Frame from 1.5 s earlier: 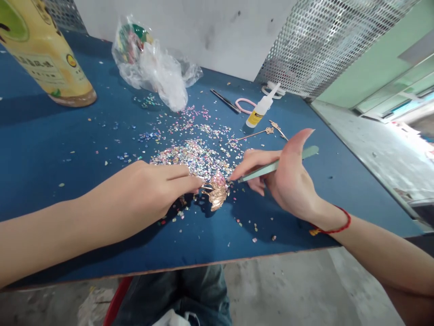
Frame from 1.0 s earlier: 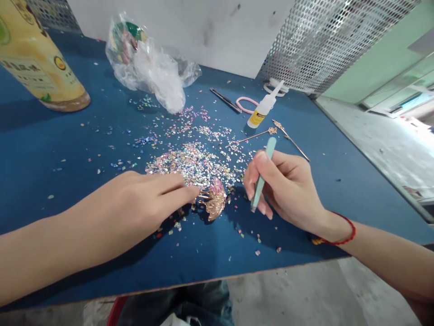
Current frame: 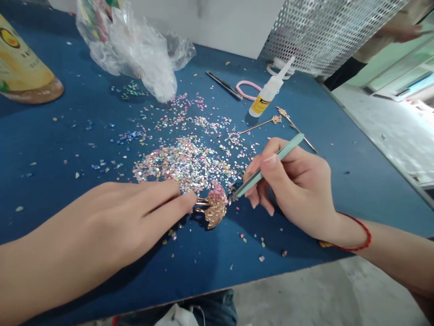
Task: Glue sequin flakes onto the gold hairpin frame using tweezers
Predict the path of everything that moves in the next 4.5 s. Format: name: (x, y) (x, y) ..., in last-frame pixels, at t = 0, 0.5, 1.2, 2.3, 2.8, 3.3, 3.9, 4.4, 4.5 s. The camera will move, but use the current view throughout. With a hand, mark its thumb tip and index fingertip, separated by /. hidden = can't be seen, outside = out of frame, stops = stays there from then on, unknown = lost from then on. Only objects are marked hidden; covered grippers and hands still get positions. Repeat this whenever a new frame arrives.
gold butterfly hairpin: (216, 206) (217, 207) (219, 209) (220, 214) (219, 215) (221, 220) (222, 224) stops
mint green tweezers: (266, 168) (263, 171) (260, 172) (274, 182) (251, 176) (251, 178) (240, 178) (244, 180) (257, 181)
left hand: (143, 208)/(194, 202) (154, 214)/(197, 198) (159, 211)/(200, 205) (159, 214)/(194, 214) (165, 215)/(191, 215) (165, 230)/(196, 221) (169, 228)/(198, 219) (177, 227)/(194, 224) (177, 227)/(195, 224)
right hand: (261, 151)/(261, 178) (260, 153)/(259, 180) (256, 150)/(253, 181) (245, 184)/(253, 202) (241, 158)/(245, 182) (239, 158)/(242, 187) (222, 159)/(235, 193) (230, 161)/(234, 194) (250, 168)/(241, 195)

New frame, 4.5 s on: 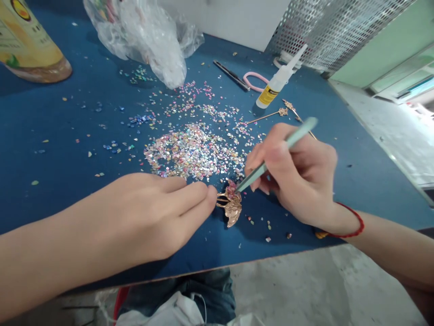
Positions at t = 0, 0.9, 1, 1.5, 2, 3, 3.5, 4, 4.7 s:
gold butterfly hairpin: (232, 204) (233, 203) (233, 203) (233, 201) (233, 202) (230, 204) (230, 207) (227, 189) (225, 191)
mint green tweezers: (273, 158) (298, 190) (298, 191) (301, 193) (298, 190) (293, 186) (289, 180) (292, 135) (298, 156)
left hand: (191, 203)/(204, 205) (194, 204)/(209, 205) (192, 205)/(207, 206) (196, 201)/(203, 209) (197, 201)/(200, 213) (198, 203)/(207, 204) (193, 203)/(204, 202) (183, 187)/(199, 183) (175, 185)/(201, 184)
right hand: (268, 143)/(255, 173) (261, 201)/(252, 215) (264, 205)/(255, 216) (268, 215)/(261, 219) unknown

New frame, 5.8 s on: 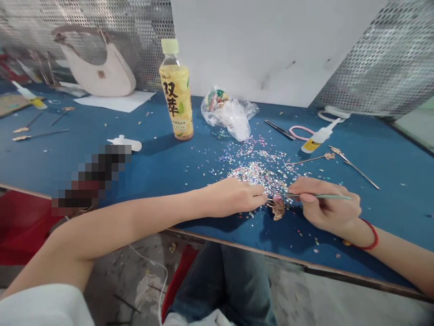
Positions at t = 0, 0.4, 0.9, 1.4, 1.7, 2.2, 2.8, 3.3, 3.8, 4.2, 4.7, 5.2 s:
mint green tweezers: (317, 197) (319, 195) (323, 193) (317, 193) (315, 194) (316, 194) (316, 195) (316, 194) (320, 193) (317, 195) (316, 194) (327, 190)
left hand: (250, 200)/(255, 200) (250, 200)/(257, 199) (251, 196)/(261, 199) (257, 198)/(263, 199) (256, 198)/(261, 199) (260, 198)/(259, 199) (259, 197)/(258, 199) (260, 198)/(262, 198) stops
right hand: (301, 191)/(290, 196) (301, 189)/(292, 195) (306, 194)/(299, 199) (303, 195)/(297, 202) (300, 195)/(294, 202) (299, 196)/(294, 201) (299, 196)/(295, 202) (301, 196)/(295, 203) (304, 195)/(299, 202) (303, 197)/(297, 203) (301, 197)/(297, 202) (311, 189)/(302, 195)

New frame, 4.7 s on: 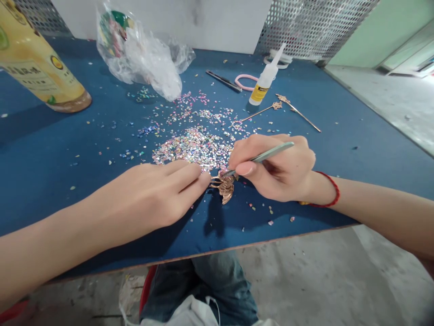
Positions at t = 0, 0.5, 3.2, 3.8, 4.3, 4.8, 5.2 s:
gold butterfly hairpin: (226, 186) (225, 185) (223, 180) (225, 169) stops
mint green tweezers: (258, 159) (272, 147) hidden hidden hidden (283, 118) (282, 113)
left hand: (188, 185)/(201, 180) (189, 186)/(203, 179) (192, 189)/(199, 185) (182, 178)/(200, 174) (184, 173)/(198, 173) (177, 168)/(201, 168) (172, 169)/(201, 171)
right hand: (236, 170)/(238, 176) (249, 152)/(242, 165) unknown

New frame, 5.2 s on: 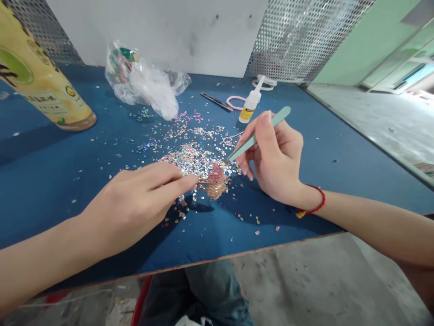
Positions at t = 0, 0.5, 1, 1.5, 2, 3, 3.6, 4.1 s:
gold butterfly hairpin: (216, 182) (215, 182) (205, 165) (200, 161) (203, 164) (215, 187) (219, 191) (219, 192)
mint green tweezers: (257, 137) (251, 142) (253, 128) (251, 158) (251, 174) (295, 168) (284, 175) (281, 177)
left hand: (167, 183)/(193, 184) (171, 174)/(194, 182) (172, 164)/(183, 165) (170, 161)/(179, 162) (175, 164)/(182, 164) (175, 181)/(194, 183) (177, 189)/(196, 193) (178, 197)/(197, 194)
right hand: (260, 113)/(245, 141) (246, 131)/(239, 155) (250, 113)/(240, 137) (240, 154)/(240, 174) (238, 180)/(241, 189) (278, 163)/(256, 183) (262, 172)/(243, 185) (249, 177)/(239, 189)

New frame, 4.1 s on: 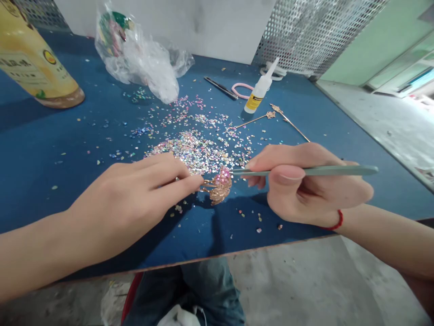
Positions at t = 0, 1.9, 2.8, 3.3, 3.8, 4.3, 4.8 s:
gold butterfly hairpin: (220, 186) (224, 183) (222, 185) (220, 191) (213, 193) (212, 192) (213, 188)
mint green tweezers: (302, 172) (271, 145) (271, 146) (269, 151) (268, 155) stops
left hand: (174, 189)/(195, 186) (170, 171)/(195, 178) (169, 173)/(199, 180) (163, 172)/(196, 184) (164, 179)/(192, 189) (165, 179)/(192, 189) (166, 176)/(193, 187)
right hand: (262, 170)/(246, 184) (232, 164)/(225, 174) (229, 171)/(230, 173) (224, 182)/(226, 183) (218, 182)/(223, 183) (216, 183)/(220, 182) (219, 173)/(220, 179)

